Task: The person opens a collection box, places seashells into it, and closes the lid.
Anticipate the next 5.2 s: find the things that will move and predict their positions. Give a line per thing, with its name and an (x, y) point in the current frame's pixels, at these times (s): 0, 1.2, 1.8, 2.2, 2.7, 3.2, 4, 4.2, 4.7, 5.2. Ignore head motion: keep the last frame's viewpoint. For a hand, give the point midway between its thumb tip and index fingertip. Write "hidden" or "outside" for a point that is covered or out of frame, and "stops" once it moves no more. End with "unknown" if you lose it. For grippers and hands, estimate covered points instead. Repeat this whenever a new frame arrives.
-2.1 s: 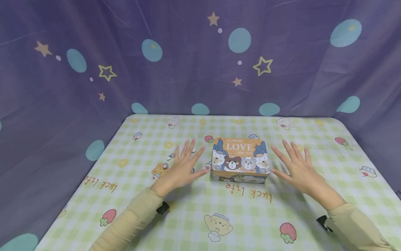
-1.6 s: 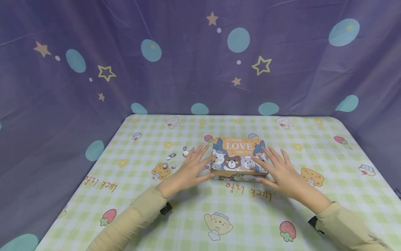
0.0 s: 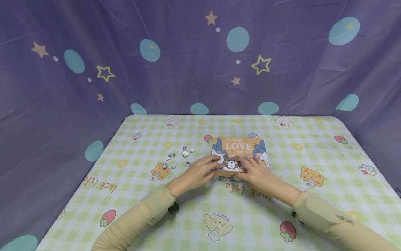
cartoon tin box with hinged lid: (239, 158) (239, 158) (239, 158) (239, 157) (240, 157) (240, 154) (240, 147) (240, 146) (239, 144) (238, 148)
left hand: (215, 169) (215, 169) (216, 167) (216, 159) (215, 150) (214, 132) (209, 115) (208, 115) (208, 124) (211, 128)
right hand: (234, 177) (236, 178) (237, 172) (237, 163) (239, 150) (253, 132) (264, 118) (263, 121) (260, 126) (258, 132)

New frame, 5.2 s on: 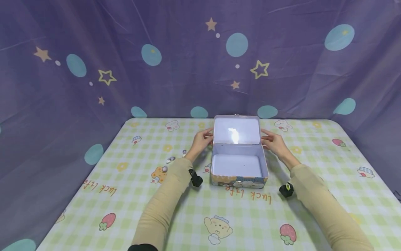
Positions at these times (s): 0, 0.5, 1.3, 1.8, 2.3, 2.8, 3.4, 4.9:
left hand: (210, 131) (209, 135) (203, 138) (189, 145) (174, 152) (165, 163) (162, 168) (163, 168)
right hand: (257, 135) (257, 139) (259, 141) (260, 150) (258, 157) stops

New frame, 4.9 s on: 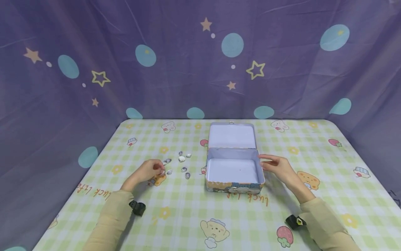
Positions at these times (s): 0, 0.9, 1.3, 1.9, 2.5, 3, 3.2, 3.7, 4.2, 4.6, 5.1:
round purple seashell: (162, 171) (187, 155) (200, 149) (217, 146) (227, 150) (231, 150) (233, 152) (229, 164) stops
left hand: (159, 170) (184, 155) (197, 149) (215, 146) (225, 150) (230, 150) (231, 151) (233, 151) (226, 149) (214, 149) (199, 151)

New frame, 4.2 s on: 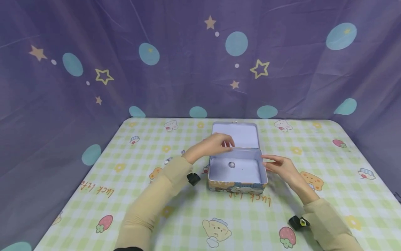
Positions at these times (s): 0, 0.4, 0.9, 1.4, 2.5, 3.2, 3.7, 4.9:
left hand: (229, 149) (217, 148) (202, 150) (187, 154) (170, 167) (170, 169) stops

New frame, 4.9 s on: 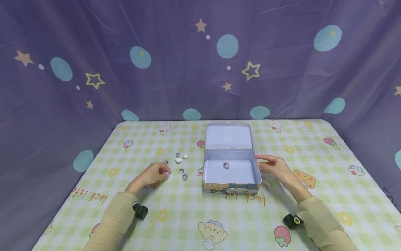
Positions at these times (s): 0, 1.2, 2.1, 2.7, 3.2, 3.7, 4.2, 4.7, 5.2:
small white and lilac seashell: (167, 174) (177, 168) (194, 156) (205, 151) (211, 151) (215, 153) (218, 155) (220, 167) (220, 167)
left hand: (165, 175) (173, 168) (191, 157) (202, 152) (208, 150) (213, 153) stops

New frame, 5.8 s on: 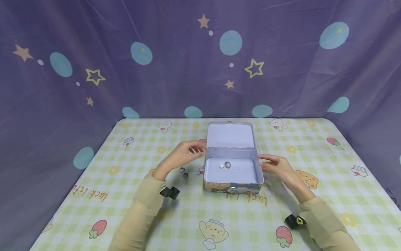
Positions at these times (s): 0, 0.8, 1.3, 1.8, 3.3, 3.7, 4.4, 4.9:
small dark purple seashell: (182, 169) (182, 169) (182, 169) (182, 169) (182, 170) (182, 169) (188, 162) (195, 155)
left hand: (201, 152) (184, 159) (180, 165) (179, 168) (178, 171) (178, 171) (184, 163) (191, 156)

